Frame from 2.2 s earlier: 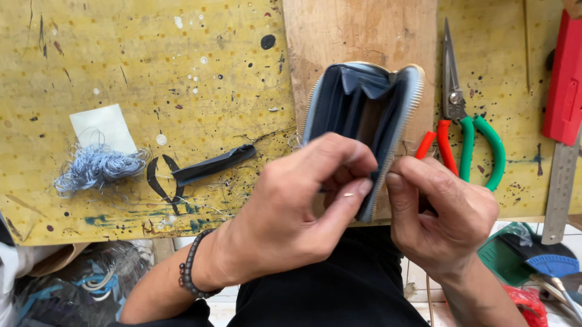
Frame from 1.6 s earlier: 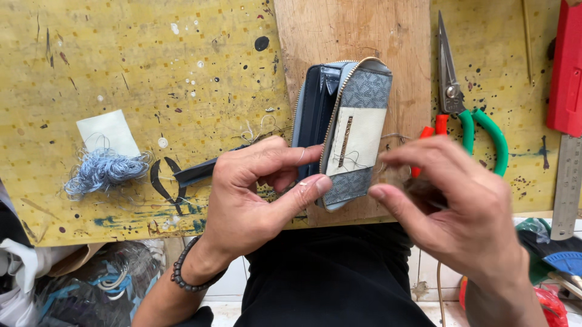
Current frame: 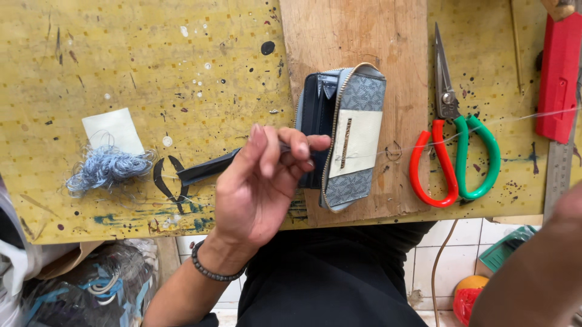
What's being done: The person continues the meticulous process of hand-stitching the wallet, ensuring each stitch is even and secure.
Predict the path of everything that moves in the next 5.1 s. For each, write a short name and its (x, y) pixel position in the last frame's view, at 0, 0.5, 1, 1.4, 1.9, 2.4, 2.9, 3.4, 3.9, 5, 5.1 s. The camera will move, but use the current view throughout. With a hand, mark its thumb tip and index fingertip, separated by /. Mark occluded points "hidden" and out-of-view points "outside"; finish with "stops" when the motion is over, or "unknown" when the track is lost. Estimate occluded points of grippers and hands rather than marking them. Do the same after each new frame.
blue-gray zip wallet with cream panel: (344, 136) (339, 138) (339, 141) (347, 142) (325, 142) (316, 139) (311, 144) (313, 144) (309, 146) (325, 139) (327, 139)
wooden-handled awl: hidden (393, 189) (395, 193) (388, 185) (381, 181) (378, 182) (368, 213) (376, 197) (363, 207) (398, 203) (395, 201)
needle with pale thread: (455, 136) (432, 142) (428, 150) (426, 146) (420, 145) (420, 152) (387, 150) (388, 150) (374, 147) (401, 150) (402, 150)
left hand: (257, 133)/(267, 180) (310, 172)/(318, 162) (303, 173)/(318, 167) (321, 185)/(317, 166) (329, 185)/(331, 176) (331, 195)/(322, 175) (300, 201)/(301, 178) (324, 208)/(328, 183) (299, 195)/(303, 178) (335, 200)/(345, 184) (337, 199)/(349, 183)
right hand: (553, 201)/(557, 189) (357, 176)/(363, 179) (351, 180)/(355, 181) (346, 179)/(347, 174) (336, 186)/(350, 188) (340, 186)/(342, 187) (338, 207)/(332, 198) (341, 195)/(345, 195) (334, 204)/(329, 187) (369, 193)/(363, 199) (367, 192)/(369, 199)

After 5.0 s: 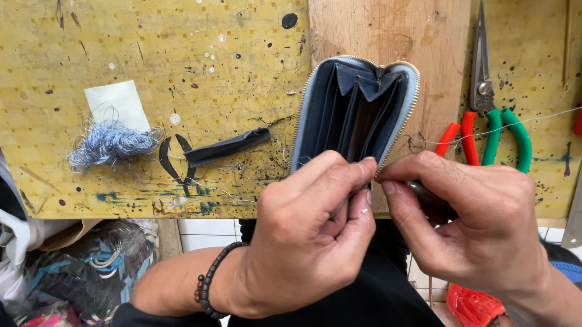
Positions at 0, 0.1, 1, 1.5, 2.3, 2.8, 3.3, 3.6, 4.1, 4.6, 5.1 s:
blue-gray zip wallet with cream panel: (355, 125) (357, 125) (387, 136) (376, 135) (387, 134) (388, 135) (376, 136) (373, 139) (364, 145) (356, 142) (373, 117)
wooden-handled awl: (429, 200) (426, 197) (458, 187) hidden hidden (452, 191) (443, 194) (431, 209) (437, 213) (443, 216) (410, 195)
needle with pale thread: (438, 143) (438, 142) (386, 183) (378, 176) (379, 185) (395, 185) (384, 183) (385, 180) (399, 172) (392, 180) (376, 149)
left hand: (365, 193)/(378, 176) (367, 192)/(383, 176) (364, 204)/(369, 196) (366, 186)/(375, 173) (379, 192)/(394, 183) (385, 189)/(396, 180) (361, 198)/(368, 191) (362, 199)/(365, 197) (368, 200)/(344, 162) (360, 186)/(348, 187) (353, 154)/(348, 152)
right hand: (397, 187)/(390, 194) (395, 186)/(396, 194) (420, 181)/(417, 176) (408, 180)/(412, 187) (414, 185)/(420, 187) (424, 191)/(427, 189) (413, 190)/(415, 175) (410, 183)/(408, 188) (398, 187)/(400, 183) (408, 197)/(412, 192) (376, 164)/(382, 160)

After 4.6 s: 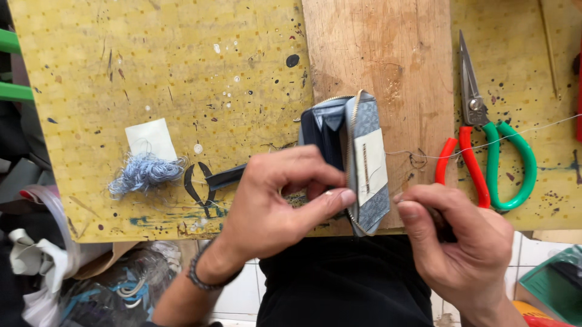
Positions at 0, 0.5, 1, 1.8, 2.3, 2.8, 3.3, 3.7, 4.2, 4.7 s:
blue-gray zip wallet with cream panel: (349, 160) (364, 138) (356, 141) (378, 141) (374, 142) (372, 141) (385, 141) (380, 139) (377, 139) (370, 141)
wooden-handled awl: (442, 227) (407, 207) (442, 219) (507, 242) (396, 202) (397, 199) (398, 195) (399, 192) stops
needle with pale thread: (391, 194) (372, 166) (371, 162) (420, 179) (426, 177) (430, 176) (435, 175) (403, 156) (397, 154) (410, 152)
left hand: (355, 198)/(345, 200) (348, 171)/(345, 170) (341, 171)/(336, 169) (341, 171)/(296, 171) (344, 170)/(296, 172) (294, 120)/(288, 148) (344, 171)/(346, 162) (344, 164)/(341, 166) (332, 169)/(331, 164) (345, 192)/(346, 182)
right hand: (407, 210)/(411, 205) (374, 180)/(377, 176) (374, 186)/(371, 176) (461, 243)/(454, 226) (353, 192)/(361, 198) unknown

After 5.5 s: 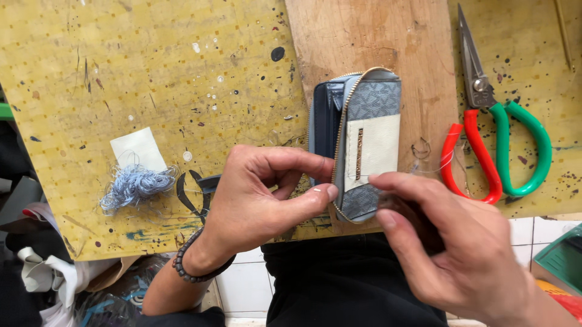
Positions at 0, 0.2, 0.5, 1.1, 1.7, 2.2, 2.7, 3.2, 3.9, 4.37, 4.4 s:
blue-gray zip wallet with cream panel: (355, 144) (356, 142) (356, 141) (379, 136) (385, 136) (392, 135) (391, 141) (385, 141) (383, 141) (390, 139) (391, 139)
wooden-handled awl: (411, 218) (408, 216) (415, 220) (433, 224) (473, 221) (451, 202) (462, 189) (462, 195) hidden hidden hidden
needle with pale thread: (373, 180) (361, 185) (362, 185) (381, 189) (409, 185) (422, 172) (378, 188) (390, 188) (387, 189) (419, 179) (422, 179)
left hand: (334, 194)/(337, 179) (335, 193)/(336, 179) (337, 193)/(338, 178) (367, 202)/(371, 182) (389, 203)/(402, 183) (394, 201)/(406, 191) (355, 208)/(355, 183) (381, 195)/(389, 184) (377, 196)/(384, 185) (386, 197)/(398, 185) (385, 196)/(398, 185)
right hand: (385, 216)/(375, 186) (378, 210)/(365, 189) (381, 206)/(366, 191) (403, 201)/(387, 194) (432, 200)/(412, 187) (418, 192)/(423, 194) (433, 191)/(425, 187) (425, 188)/(421, 182) (412, 182)/(414, 184) (436, 192)/(433, 198) (438, 189)/(436, 195)

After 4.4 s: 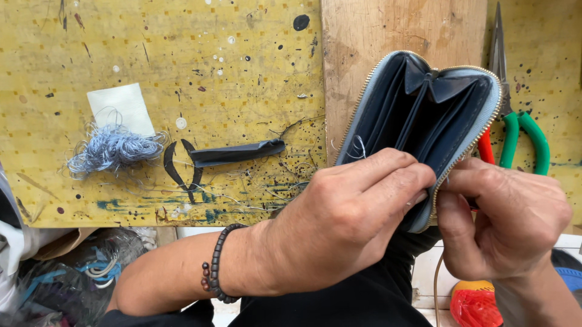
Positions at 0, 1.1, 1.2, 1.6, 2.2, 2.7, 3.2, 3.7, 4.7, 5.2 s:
blue-gray zip wallet with cream panel: (420, 134) (375, 138) (374, 138) (369, 138) (379, 139) (380, 141) (370, 143) (375, 141) stops
wooden-handled awl: hidden (461, 209) (466, 202) (426, 209) (457, 205) (456, 193) (436, 204) (437, 213) (439, 231) (440, 242)
needle with pale thread: (446, 180) (425, 169) (413, 165) (395, 179) (412, 185) (424, 171) (402, 179) (397, 176) (398, 182) (430, 165)
left hand: (415, 193)/(432, 184) (368, 197)/(372, 193) (357, 192)/(360, 190) (356, 185)/(354, 181) (397, 192)/(399, 189) (365, 244)/(370, 237) (369, 204)/(369, 196) (387, 222)/(366, 181) (355, 199)/(360, 169) (367, 212)/(360, 190)
right hand: (453, 192)/(448, 197) (428, 184)/(434, 181) (434, 188)/(436, 170) (399, 205)/(387, 185) (425, 192)/(418, 192) (427, 189)/(428, 187) (406, 185)/(409, 192) (414, 194)/(419, 190) (392, 228)/(393, 224) (405, 232)/(386, 205)

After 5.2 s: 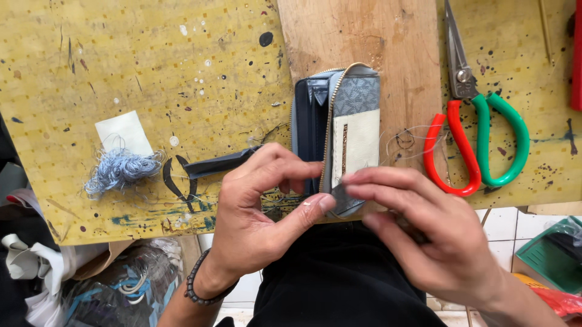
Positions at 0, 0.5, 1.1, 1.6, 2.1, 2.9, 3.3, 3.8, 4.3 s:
blue-gray zip wallet with cream panel: (338, 138) (341, 139) (337, 136) (340, 137) (332, 118) (327, 120) (327, 121) (347, 116) (347, 117)
wooden-handled awl: (407, 225) (397, 211) (385, 195) (376, 196) (356, 184) (376, 193) (382, 195) (399, 196) (391, 179)
needle with pale thread: (391, 153) (400, 147) (412, 139) (414, 143) (405, 134) (368, 126) (370, 127) (391, 124) (395, 125)
left hand: (333, 201)/(325, 183) (249, 157)/(264, 179) (311, 179)/(312, 174) (307, 180)/(306, 170) (286, 165)/(287, 153) (313, 184)/(308, 159) (319, 187)/(316, 163) (344, 186)/(348, 161) (336, 191)/(322, 167)

